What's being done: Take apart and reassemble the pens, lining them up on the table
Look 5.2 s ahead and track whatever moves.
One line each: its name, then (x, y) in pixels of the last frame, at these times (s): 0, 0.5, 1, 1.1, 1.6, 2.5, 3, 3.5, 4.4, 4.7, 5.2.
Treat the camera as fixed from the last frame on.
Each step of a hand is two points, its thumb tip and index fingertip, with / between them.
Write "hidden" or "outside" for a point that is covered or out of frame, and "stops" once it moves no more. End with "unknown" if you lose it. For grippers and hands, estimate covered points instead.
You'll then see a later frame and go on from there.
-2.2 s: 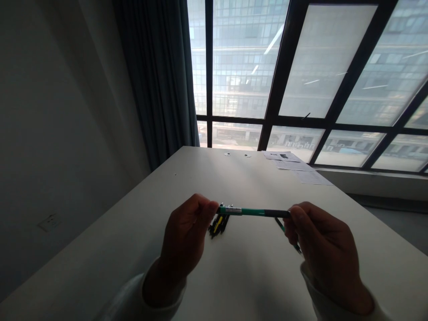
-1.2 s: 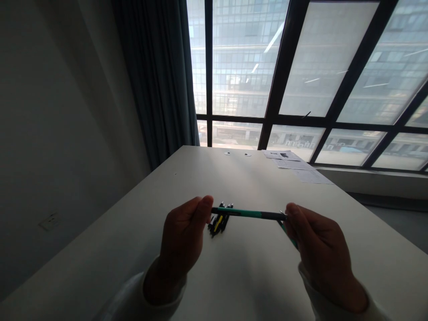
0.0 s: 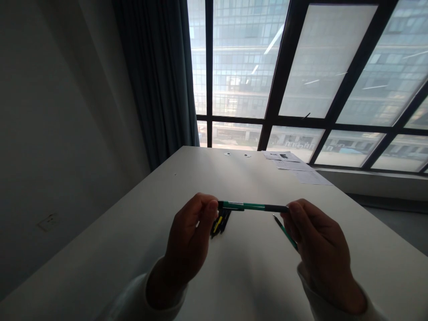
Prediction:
green pen barrel with black grip: (251, 207) (248, 202) (249, 202) (249, 202) (250, 202) (249, 202) (246, 202) (249, 213) (248, 230) stops
left hand: (215, 204)/(219, 213) (212, 205)/(218, 194) (213, 205)/(218, 202) (214, 205)/(219, 205) (217, 208)/(223, 202) (217, 207)/(216, 198) (218, 206)/(224, 199) (218, 206)/(223, 208) (249, 239)/(247, 234) (250, 237)/(247, 235) (246, 233)/(251, 222)
right hand: (291, 207)/(288, 223) (285, 210)/(280, 208) (284, 211)/(281, 201) (284, 211)/(281, 201) (284, 212)/(284, 203) (281, 211)/(280, 201) (279, 210)/(277, 201) (283, 207)/(280, 228) (260, 226)/(257, 241) (260, 232)/(254, 227) (263, 233)/(259, 222)

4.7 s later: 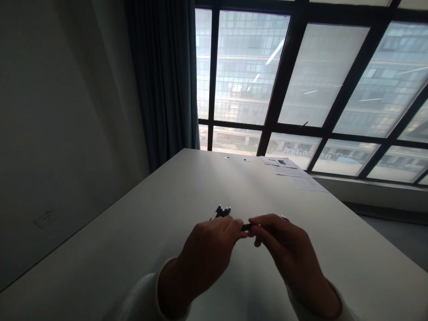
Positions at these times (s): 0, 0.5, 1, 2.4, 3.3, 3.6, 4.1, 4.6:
green pen barrel with black grip: (245, 227) (247, 226) (246, 226) (244, 228) (235, 230) stops
silver pen tip cone: hidden (258, 225) hidden (255, 229) hidden hidden hidden (257, 257)
left hand: (246, 234)/(244, 233) (243, 231)/(248, 221) (241, 229)/(250, 222) (248, 236)/(247, 227) (239, 231)/(233, 238) stops
right hand: (255, 230)/(250, 225) (258, 230)/(254, 221) (257, 233)/(254, 230) (258, 233)/(258, 234) (260, 237)/(260, 239) (269, 251)/(263, 253) (264, 257)/(259, 259) (254, 248)/(255, 238)

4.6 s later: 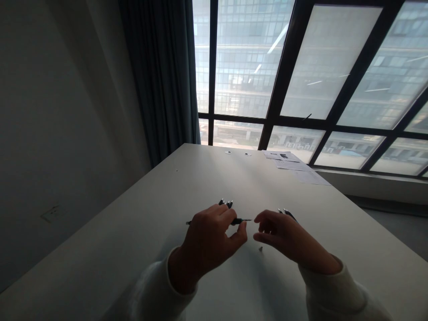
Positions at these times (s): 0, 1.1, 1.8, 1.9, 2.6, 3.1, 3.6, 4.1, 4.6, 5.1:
green pen barrel with black grip: (236, 221) (217, 224) (217, 226) (218, 227) (216, 228) stops
small pen spring: hidden hidden (271, 231) (271, 232) (268, 244) (265, 255) stops
thin ink refill: (247, 220) (251, 220) (252, 218) (252, 219) (251, 220) (251, 222) (249, 224) (257, 217) (261, 243) hidden
left hand: (242, 223)/(235, 229) (248, 226)/(245, 225) (245, 224)/(244, 226) (246, 225)/(244, 227) (245, 225)/(242, 228) (245, 228)/(242, 230) (246, 228)/(243, 230) (246, 227)/(243, 230) (245, 228)/(240, 232) (246, 233)/(242, 230)
right hand: (255, 239)/(256, 229) (258, 225)/(257, 225) (273, 228)/(276, 235) (272, 238)/(276, 243) (260, 249)/(272, 259) (262, 231)/(256, 222) (255, 230)/(251, 227) (277, 211)/(275, 209) (258, 228)/(260, 230) (253, 252)/(252, 252)

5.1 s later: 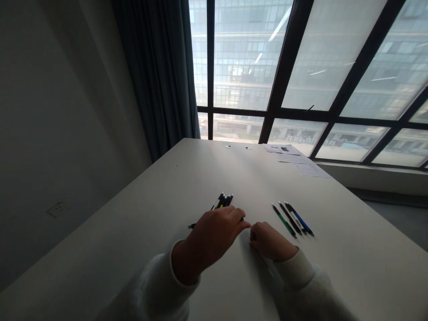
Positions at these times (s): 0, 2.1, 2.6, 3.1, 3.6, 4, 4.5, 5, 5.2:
green pen barrel with black grip: (217, 222) (226, 251) (223, 257) (222, 258) (222, 258) (222, 258) (222, 256) (226, 248) (231, 240)
thin ink refill: hidden (260, 255) (260, 255) (260, 255) (260, 255) (260, 255) (260, 255) (254, 250) (258, 223)
left hand: (248, 225)/(244, 222) (238, 241)/(230, 238) (237, 250)/(227, 238) (231, 230)/(221, 236) (230, 236)/(223, 238) (230, 238)/(222, 238) (235, 248)/(223, 243) (234, 237)/(233, 236) (233, 229)/(239, 230)
right hand: (255, 243)/(253, 244) (266, 228)/(267, 230) (271, 256)/(273, 262) (274, 253)/(280, 255) (283, 252)/(280, 252) (285, 252)/(279, 249) (269, 257)/(272, 262) (264, 266)/(269, 267) (257, 240)/(262, 239)

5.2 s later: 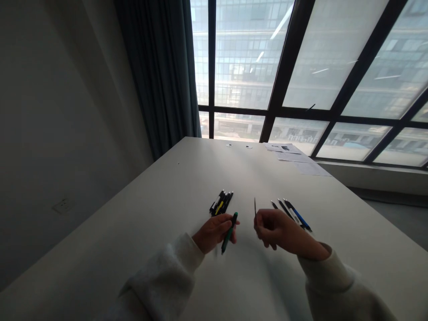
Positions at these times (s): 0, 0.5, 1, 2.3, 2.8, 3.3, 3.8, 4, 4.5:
green pen barrel with black grip: (229, 233) (249, 225) (249, 225) (244, 220) (245, 223) (249, 227) stops
small pen spring: (266, 240) (266, 240) (266, 240) (265, 240) (264, 230) (262, 213) stops
thin ink refill: (255, 217) (282, 201) (280, 201) (255, 207) (257, 208) hidden hidden hidden hidden
left hand: (231, 222)/(238, 224) (250, 226)/(256, 228) (250, 226)/(255, 228) (245, 218)/(252, 217) (247, 218)/(253, 220) (252, 226)/(255, 226) stops
right hand: (254, 232)/(259, 232) (270, 211)/(269, 210) (268, 212)/(269, 213) (269, 241)/(269, 238) (267, 229)/(269, 229) (271, 213)/(271, 211) stops

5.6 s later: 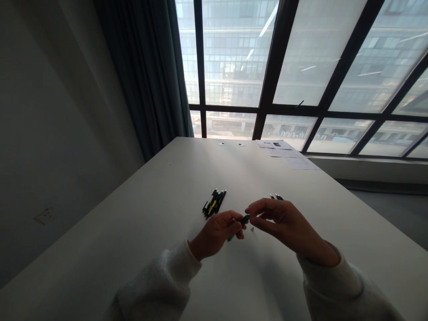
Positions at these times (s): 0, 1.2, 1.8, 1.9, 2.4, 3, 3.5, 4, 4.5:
silver pen tip cone: (252, 229) (250, 210) (249, 211) (250, 211) (251, 213) (253, 213) (253, 215) stops
right hand: (253, 220)/(248, 214) (252, 217)/(249, 215) (256, 217)/(252, 209) (256, 217)/(252, 210) (253, 217)/(250, 212) (254, 218)/(250, 213) (252, 221)/(250, 215) (251, 223)/(253, 219) (251, 227)/(251, 223)

